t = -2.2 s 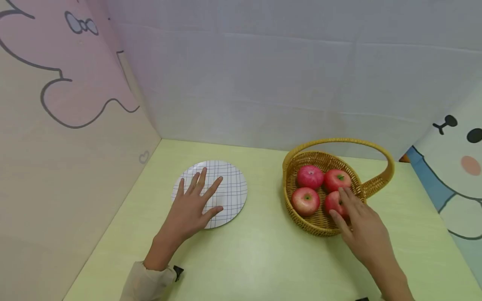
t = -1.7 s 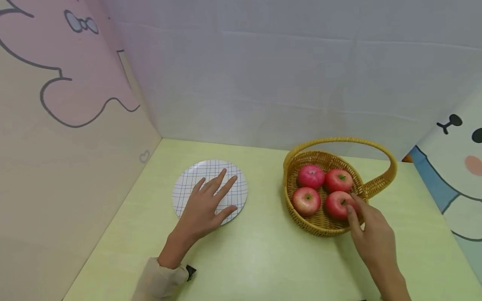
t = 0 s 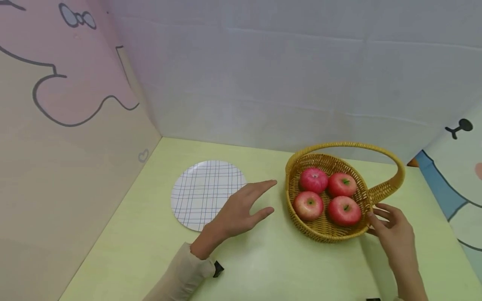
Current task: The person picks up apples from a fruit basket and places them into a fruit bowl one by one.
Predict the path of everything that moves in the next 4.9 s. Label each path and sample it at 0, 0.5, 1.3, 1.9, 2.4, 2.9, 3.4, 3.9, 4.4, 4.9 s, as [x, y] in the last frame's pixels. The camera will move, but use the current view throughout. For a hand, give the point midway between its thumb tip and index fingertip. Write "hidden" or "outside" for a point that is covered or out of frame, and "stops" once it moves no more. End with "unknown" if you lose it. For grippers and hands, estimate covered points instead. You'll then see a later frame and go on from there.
red and yellow apple: [309, 206] [309, 206] [309, 206] [309, 206] [312, 206] [312, 205] [314, 206] stops
left hand: [274, 196] [286, 197] [304, 196] [313, 200] [307, 206] [308, 206] [310, 210] [312, 209] [317, 200] [318, 205]

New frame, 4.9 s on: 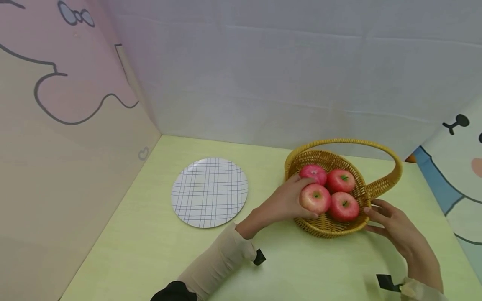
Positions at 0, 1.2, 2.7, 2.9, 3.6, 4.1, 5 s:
red and yellow apple: [315, 199] [273, 188] [210, 169] [203, 168] [200, 170] stops
left hand: [317, 201] [276, 189] [208, 168] [202, 166] [193, 166] stops

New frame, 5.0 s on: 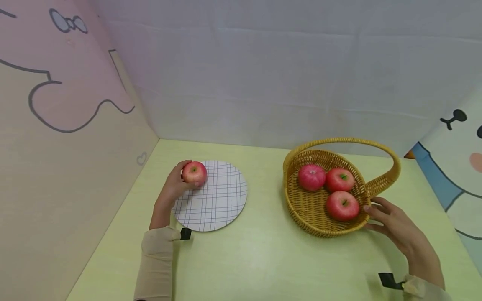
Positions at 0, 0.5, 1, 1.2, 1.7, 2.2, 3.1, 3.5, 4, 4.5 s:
left hand: [193, 172] [193, 173] [202, 164] [212, 163] [237, 170] [262, 188] [313, 206] [322, 203] [328, 203] [334, 204]

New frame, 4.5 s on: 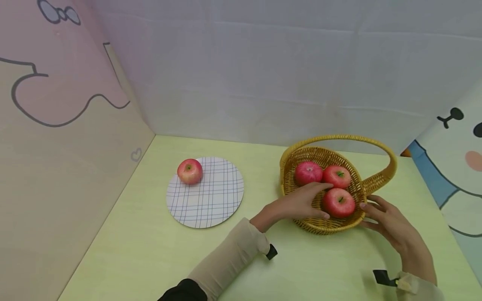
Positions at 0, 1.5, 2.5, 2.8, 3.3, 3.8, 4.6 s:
red apple: [339, 203] [341, 203] [343, 206] [342, 206] [337, 204] [336, 209] [324, 215]
left hand: [330, 202] [341, 202] [342, 207] [343, 206] [339, 205] [338, 210] [327, 217]

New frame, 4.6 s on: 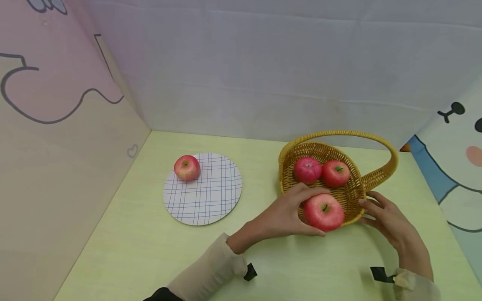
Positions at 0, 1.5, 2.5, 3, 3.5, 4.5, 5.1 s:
red apple: [324, 212] [276, 194] [231, 167] [222, 166] stops
left hand: [326, 215] [277, 195] [231, 165] [221, 164] [218, 164] [214, 158] [222, 155]

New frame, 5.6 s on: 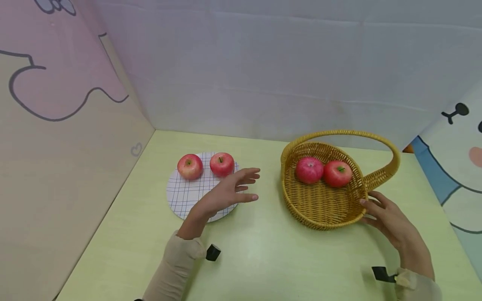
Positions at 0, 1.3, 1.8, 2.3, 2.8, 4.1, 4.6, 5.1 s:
deep pink apple: [310, 171] [310, 171] [312, 170] [312, 169] [313, 168] [319, 170] [328, 180] [330, 188]
left hand: [257, 184] [313, 176] [314, 167] [313, 163] [313, 163] [322, 168] [333, 180] [335, 193]

